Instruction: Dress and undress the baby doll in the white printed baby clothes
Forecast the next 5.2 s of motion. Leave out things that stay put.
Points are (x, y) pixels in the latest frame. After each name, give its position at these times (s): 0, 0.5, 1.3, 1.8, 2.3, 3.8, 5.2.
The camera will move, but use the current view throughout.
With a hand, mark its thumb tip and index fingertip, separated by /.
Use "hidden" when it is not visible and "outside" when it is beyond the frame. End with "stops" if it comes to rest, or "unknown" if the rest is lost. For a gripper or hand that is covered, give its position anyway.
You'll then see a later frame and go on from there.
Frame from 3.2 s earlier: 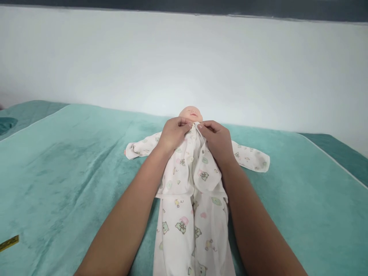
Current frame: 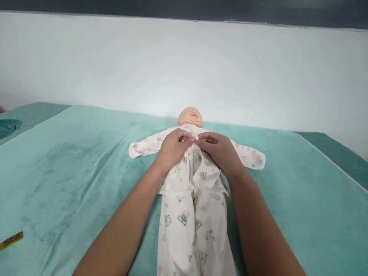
left hand: (194, 139)/(193, 142) (197, 141)/(194, 144) (188, 141)/(196, 129) (187, 141)/(194, 128) (187, 142)/(197, 132) (198, 156)/(196, 158) (201, 159)/(196, 159)
right hand: (197, 144)/(196, 142) (194, 148)/(195, 142) (202, 137)/(195, 132) (200, 136)/(192, 133) (198, 136)/(192, 133) (200, 155)/(201, 158) (198, 161)/(200, 157)

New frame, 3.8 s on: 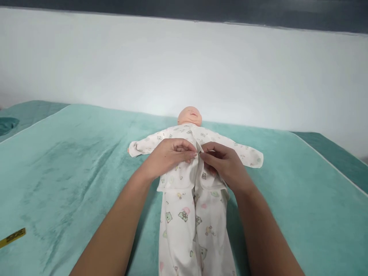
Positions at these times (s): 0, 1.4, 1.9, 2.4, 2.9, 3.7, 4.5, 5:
left hand: (198, 154)/(197, 156) (202, 157)/(197, 157) (195, 160)/(197, 152) (197, 156)/(196, 156) (196, 156)/(197, 155) (195, 151)/(199, 150) (184, 146)/(193, 146) (186, 147)/(199, 148)
right hand: (201, 153)/(201, 157) (199, 159)/(200, 156) (198, 159)/(201, 155) (198, 158)/(200, 156) (199, 158)/(201, 155) (200, 154)/(201, 153) (205, 147)/(204, 150) (210, 148)/(204, 145)

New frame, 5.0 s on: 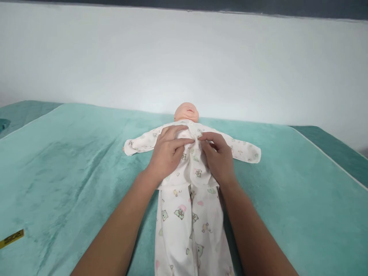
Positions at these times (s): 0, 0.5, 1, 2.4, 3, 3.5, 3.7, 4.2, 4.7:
white printed baby shirt: (190, 150) (192, 150) (192, 150) (188, 159) (186, 158) (187, 153) (189, 151) stops
left hand: (181, 144)/(195, 144) (190, 141)/(193, 141) (190, 140)/(193, 143) (157, 199)/(164, 187) (155, 195)/(156, 195) (134, 153)/(128, 143) (129, 151)/(130, 140) (115, 158)/(117, 143) (137, 149)/(130, 141)
right hand: (206, 144)/(200, 141) (206, 145)/(196, 142) (207, 149)/(195, 150) (228, 203)/(221, 200) (189, 187)/(184, 190) (244, 168)/(248, 159) (246, 158)/(254, 153) (253, 150)/(253, 144) (239, 150)/(238, 143)

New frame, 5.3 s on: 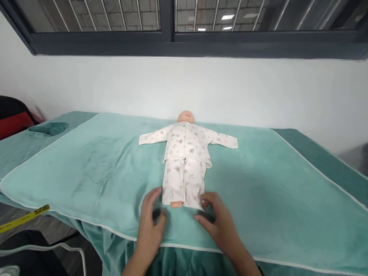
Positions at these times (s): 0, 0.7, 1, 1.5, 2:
left hand: (162, 206)/(161, 190) (174, 201)/(182, 198) (173, 208)/(178, 198) (169, 207)/(168, 196) (161, 214)/(164, 214)
right hand: (199, 212)/(201, 200) (208, 208)/(207, 215) (201, 222)/(198, 222) (180, 200)/(174, 197) (178, 216)/(171, 213)

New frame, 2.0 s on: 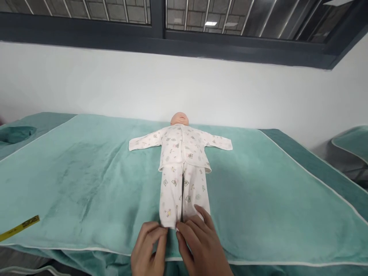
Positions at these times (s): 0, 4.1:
left hand: (162, 234)/(167, 234) (132, 274)/(119, 240)
right hand: (183, 234)/(176, 232) outside/(169, 248)

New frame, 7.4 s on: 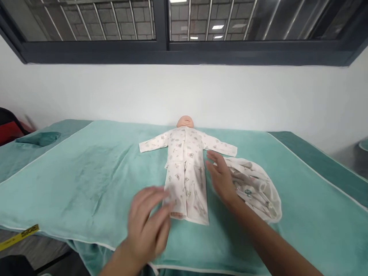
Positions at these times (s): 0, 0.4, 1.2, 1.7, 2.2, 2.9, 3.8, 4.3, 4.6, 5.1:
right hand: (207, 161)/(207, 153) (188, 131)/(190, 131) (189, 129)/(190, 132) (194, 127)/(194, 130) (186, 137)/(189, 138) (192, 134)/(192, 136) (189, 145)/(193, 148) (192, 144)/(192, 148) (191, 142)/(192, 145) (194, 136)/(196, 138)

